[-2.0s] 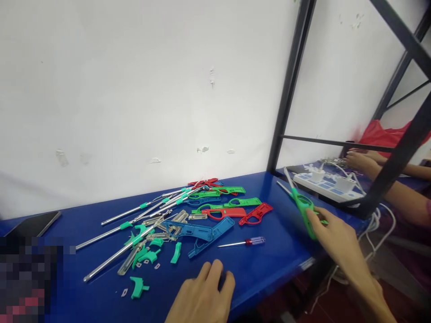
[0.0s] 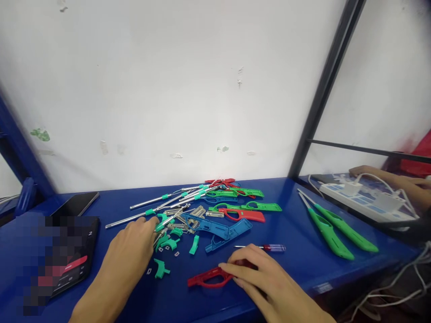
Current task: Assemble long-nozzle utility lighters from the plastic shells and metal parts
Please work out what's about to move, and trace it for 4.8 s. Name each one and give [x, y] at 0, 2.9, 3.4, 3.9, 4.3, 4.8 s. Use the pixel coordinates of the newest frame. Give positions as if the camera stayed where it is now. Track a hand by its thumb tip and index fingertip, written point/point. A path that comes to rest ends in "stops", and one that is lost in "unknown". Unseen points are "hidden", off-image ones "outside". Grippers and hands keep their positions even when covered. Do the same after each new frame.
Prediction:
red lighter shell half: [220, 274] [225, 278] [225, 279] stops
metal nozzle tube with green collar and wires: [159, 228] [175, 282] [184, 281] [193, 279] stops
left hand: [151, 229]/[156, 228] [159, 277]/[174, 276] unknown
right hand: [238, 281]/[217, 271] [239, 285]/[234, 287] [240, 284]/[234, 289] [236, 251]/[225, 251] [220, 250]/[217, 254] [223, 265]/[224, 267]

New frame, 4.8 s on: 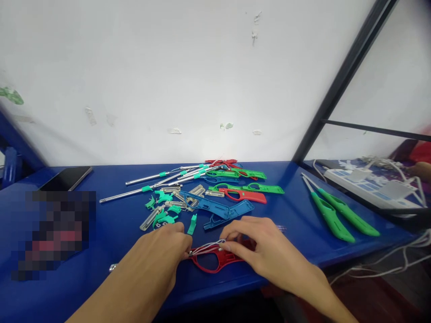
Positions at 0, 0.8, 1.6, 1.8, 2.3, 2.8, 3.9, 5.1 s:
metal nozzle tube with green collar and wires: [189, 254] [119, 268] [127, 269] [191, 255] [178, 258] [132, 266] [158, 259] [166, 260]
green plastic trigger: [193, 223] [193, 223] [193, 223] [193, 223] [202, 242] [211, 262] [221, 256] [223, 260]
left hand: [191, 254]/[188, 239] [191, 254]/[198, 248] [186, 246]/[194, 253] [183, 236]/[191, 236] [179, 223]/[190, 227] [188, 277]/[217, 254] [194, 269]/[222, 268] [208, 292]/[216, 264]
right hand: [221, 243]/[221, 245] [226, 248]/[226, 253] [226, 250]/[226, 254] [226, 251]/[225, 255] [226, 251]/[225, 255] [226, 249]/[223, 250] [228, 254]/[225, 253] [231, 267]/[233, 255]

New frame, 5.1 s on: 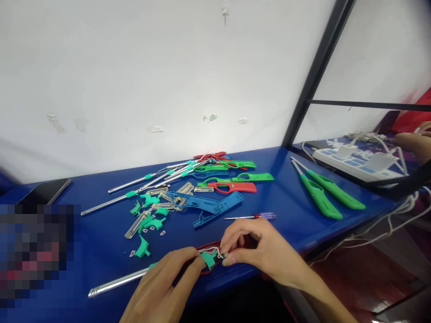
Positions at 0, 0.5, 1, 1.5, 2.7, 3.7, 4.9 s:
metal nozzle tube with green collar and wires: [150, 268] [144, 271] [130, 274] [133, 270] [138, 268] [144, 266] [149, 264]
green plastic trigger: [209, 259] [210, 260] [206, 255] [206, 252] [205, 251] [208, 251] [210, 253]
left hand: [198, 293]/[206, 262] [190, 276]/[208, 260] [189, 255]/[198, 247] [186, 250]/[201, 247] [175, 260]/[202, 245] [188, 267]/[209, 249] [196, 268]/[210, 254]
right hand: [218, 264]/[222, 252] [220, 263]/[222, 258] [219, 260]/[222, 257] [216, 259]/[220, 257] [217, 253]/[219, 256] [218, 251]/[218, 254] [228, 257]/[217, 257]

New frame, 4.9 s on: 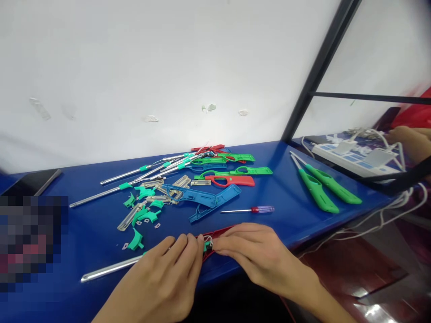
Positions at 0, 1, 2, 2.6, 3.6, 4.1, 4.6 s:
metal nozzle tube with green collar and wires: [141, 257] [171, 247] [172, 246] [173, 245] [151, 250] stops
left hand: [190, 262]/[205, 247] [161, 252]/[173, 245] [158, 242]/[164, 259] [153, 249]/[175, 253] [170, 252]/[182, 233] [139, 262]/[174, 243] [137, 265]/[175, 242]

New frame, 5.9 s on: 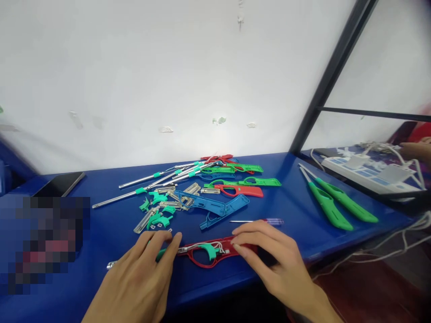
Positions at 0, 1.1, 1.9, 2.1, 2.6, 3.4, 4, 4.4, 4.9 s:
red lighter shell half: [224, 249] [216, 255] stops
clear gas tank: hidden [174, 200] [178, 203] [176, 206] [174, 200] [179, 196] [185, 194] [183, 196] [180, 207]
left hand: [151, 263]/[181, 236] [163, 230]/[167, 234] [151, 225]/[162, 228] [151, 222]/[154, 231] [153, 223]/[158, 230] [162, 194]/[162, 194] [166, 191]/[163, 192] [169, 192]/[163, 193] [167, 201]/[141, 216]
right hand: [240, 247]/[234, 247] [186, 209]/[186, 211] [181, 203]/[183, 206] [176, 209]/[175, 206] [175, 197]/[173, 195] [171, 204]/[167, 197] [172, 202]/[172, 195] [175, 200]/[172, 195] [175, 208]/[172, 206]

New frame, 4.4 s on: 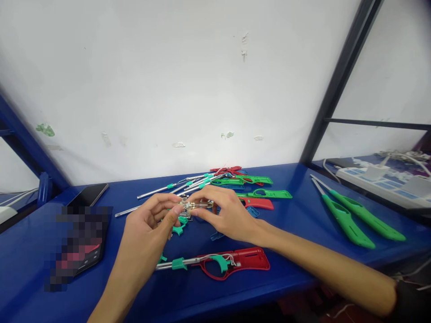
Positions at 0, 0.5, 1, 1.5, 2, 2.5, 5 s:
clear gas tank: [197, 206] [194, 217] [189, 218] [199, 210] [199, 216] [194, 217] [235, 262]
left hand: [186, 203]/[179, 203] [183, 211]/[161, 224] [167, 204]/[137, 223] [175, 203]/[154, 219] [182, 206]/[158, 224] [182, 208]/[159, 231] unknown
right hand: [190, 211]/[187, 206] [190, 218]/[188, 216] [190, 217]/[186, 221] [191, 216]/[187, 210] [191, 220]/[187, 216] [193, 220]/[187, 218] [230, 246]/[228, 250]

